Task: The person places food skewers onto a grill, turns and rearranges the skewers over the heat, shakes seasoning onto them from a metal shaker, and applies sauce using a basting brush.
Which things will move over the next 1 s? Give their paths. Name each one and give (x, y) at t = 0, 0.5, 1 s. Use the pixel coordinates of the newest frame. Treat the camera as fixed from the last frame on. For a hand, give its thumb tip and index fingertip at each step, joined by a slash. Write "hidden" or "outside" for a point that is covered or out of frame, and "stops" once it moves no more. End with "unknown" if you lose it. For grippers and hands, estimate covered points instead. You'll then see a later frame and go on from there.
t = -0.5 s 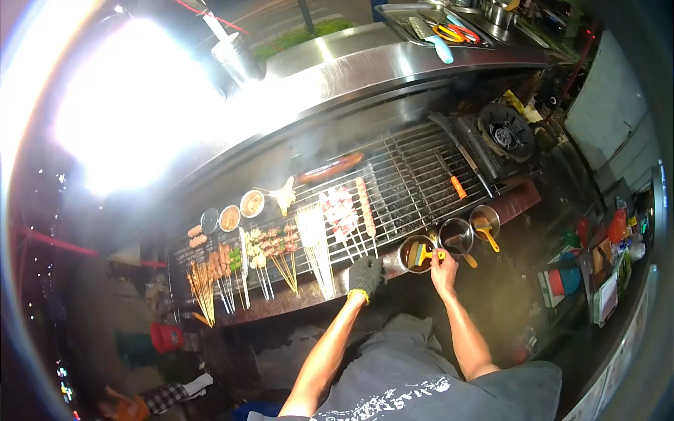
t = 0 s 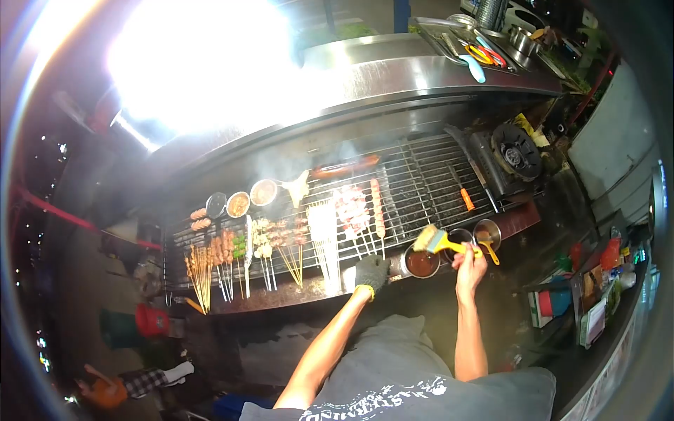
yellow-handled basting brush: (442, 242) (395, 199) (406, 211)
left hand: (391, 260)/(387, 268) (389, 267)/(386, 266) (399, 271)/(399, 265)
right hand: (469, 246)/(463, 244) (416, 194)/(413, 195) (434, 206)/(428, 206)

